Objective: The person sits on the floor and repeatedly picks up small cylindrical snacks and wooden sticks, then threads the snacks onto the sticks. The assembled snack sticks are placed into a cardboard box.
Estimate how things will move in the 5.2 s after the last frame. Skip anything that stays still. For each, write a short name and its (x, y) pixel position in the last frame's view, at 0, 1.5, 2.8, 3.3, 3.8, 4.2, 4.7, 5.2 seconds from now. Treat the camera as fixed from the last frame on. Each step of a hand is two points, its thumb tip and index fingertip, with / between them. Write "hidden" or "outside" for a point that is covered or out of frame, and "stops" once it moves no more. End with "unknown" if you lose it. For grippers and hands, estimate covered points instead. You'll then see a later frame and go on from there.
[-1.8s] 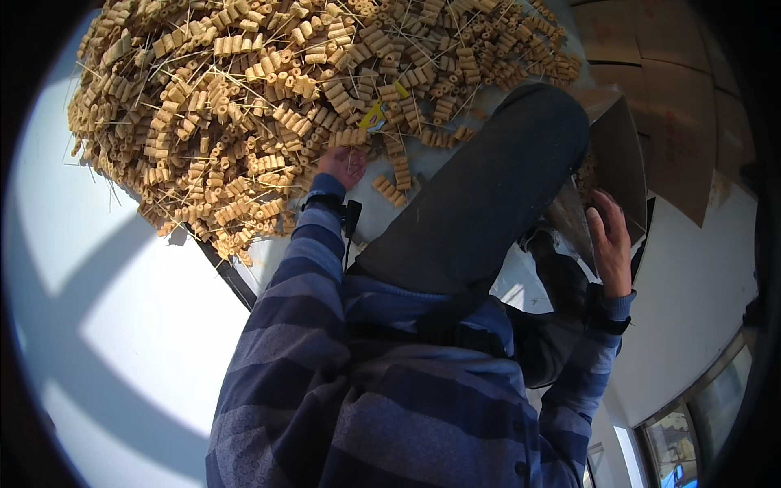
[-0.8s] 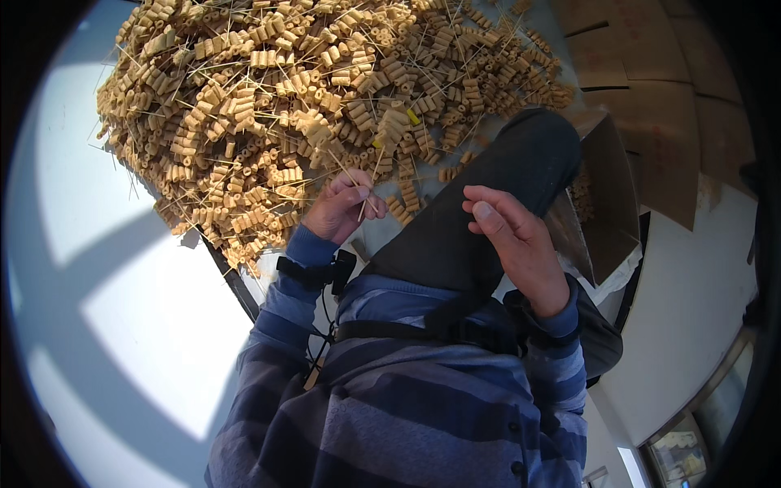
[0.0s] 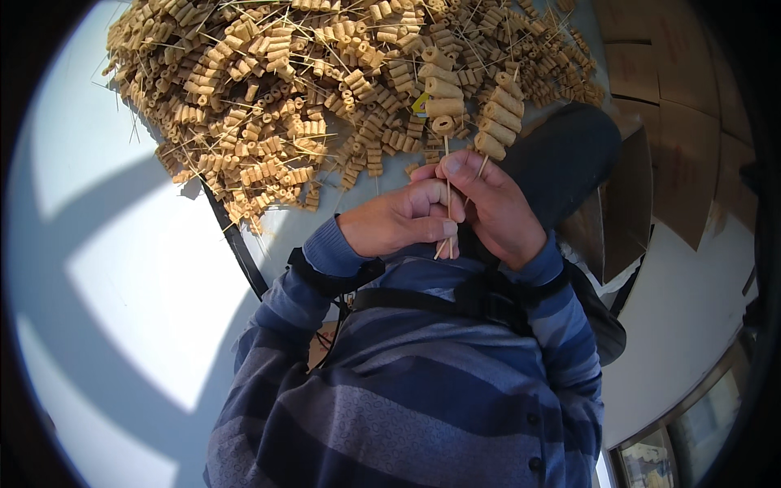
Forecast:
bunch of skewered tan snack rolls: (470, 107) (486, 98) (582, 109) (615, 157) (651, 230) (625, 209) (631, 218) (621, 221)
left hand: (448, 226)/(457, 220) (296, 146)/(305, 151) (473, 142)/(472, 168) (542, 232)/(530, 243) (575, 218)/(556, 222) (614, 240)/(597, 224) (634, 225)/(622, 194) (630, 231)/(631, 196)
right hand: (455, 158)/(436, 166) (485, 149)/(469, 159) (559, 160)/(524, 143) (584, 208)/(560, 188) (621, 245)/(606, 233) (582, 256)/(570, 250) (585, 259)/(570, 254) (578, 264)/(558, 249)

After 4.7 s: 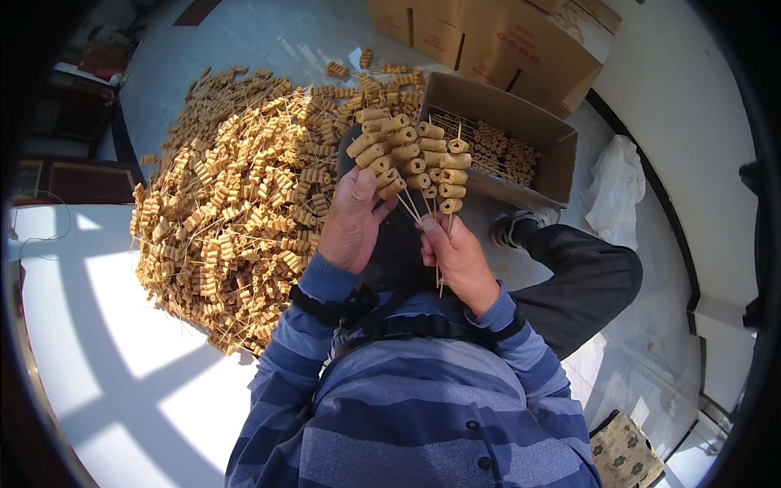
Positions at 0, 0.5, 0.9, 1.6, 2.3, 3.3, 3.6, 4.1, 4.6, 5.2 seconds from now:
bunch of skewered tan snack rolls: (411, 156) (397, 171) (407, 170) (383, 191) (380, 193) (386, 186) (395, 183) (393, 178) (398, 144) (398, 136)
left hand: (367, 171)/(382, 157) (368, 178)/(375, 153) (381, 205)/(377, 175) (343, 216)/(344, 167) (332, 188)/(365, 164) (338, 176)/(389, 156) (350, 180)/(404, 156) (354, 164)/(409, 141) (376, 144)/(399, 114) (372, 133)/(394, 107)
right hand: (427, 221)/(421, 230) (415, 232)/(403, 237) (427, 229)/(413, 228) (410, 239)/(399, 251) (414, 236)/(393, 252) (438, 218)/(421, 244) (438, 209)/(420, 240) (424, 215)/(415, 239) (379, 180)/(434, 121) (386, 171)/(430, 111)

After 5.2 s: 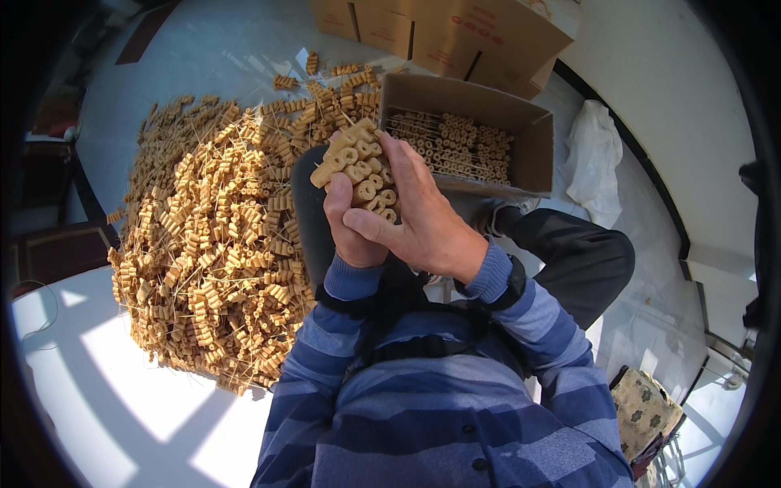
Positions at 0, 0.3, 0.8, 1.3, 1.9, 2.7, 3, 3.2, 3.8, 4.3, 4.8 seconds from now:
bunch of skewered tan snack rolls: (360, 168) (381, 159) (434, 109) (413, 122) (406, 132) (408, 124) (416, 125) (416, 125) hidden hidden hidden
left hand: (330, 180)/(350, 136) (353, 163)/(382, 136) (366, 91)/(367, 85) (347, 119)/(347, 110) (349, 137)/(356, 123) (356, 141)/(362, 127) (354, 139)/(362, 125) (356, 138)/(363, 126) (276, 295)/(278, 293) (323, 333)/(311, 333) (322, 305)/(318, 303)
right hand: (355, 221)/(391, 135) (375, 192)/(406, 138) (434, 133)/(459, 85) (426, 134)/(415, 96) (420, 142)/(409, 110) (426, 119)/(416, 109) (456, 134)/(453, 123) (438, 140)/(439, 133) (442, 158)/(442, 159) (467, 144)/(463, 140) (424, 151)/(423, 141)

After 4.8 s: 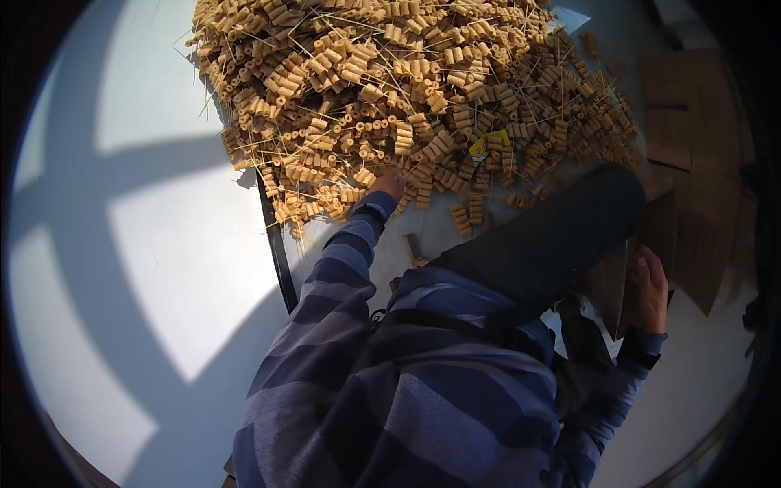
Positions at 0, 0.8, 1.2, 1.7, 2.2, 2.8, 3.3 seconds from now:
small bunch of skewered tan snack rolls: hidden hidden hidden (249, 80) (482, 124) (557, 184) (531, 231)
left hand: (401, 183)/(396, 175) (286, 146)/(266, 132) (291, 149)/(286, 145) (287, 110)/(288, 126) (506, 153)/(522, 187) (553, 255)/(538, 264) (532, 321)/(518, 328)
right hand: (644, 259)/(641, 245) (634, 259)/(634, 243) (627, 253)/(625, 238) (616, 242)/(613, 223) (521, 239)/(541, 191) (617, 264)/(596, 249) (539, 306)/(521, 291)

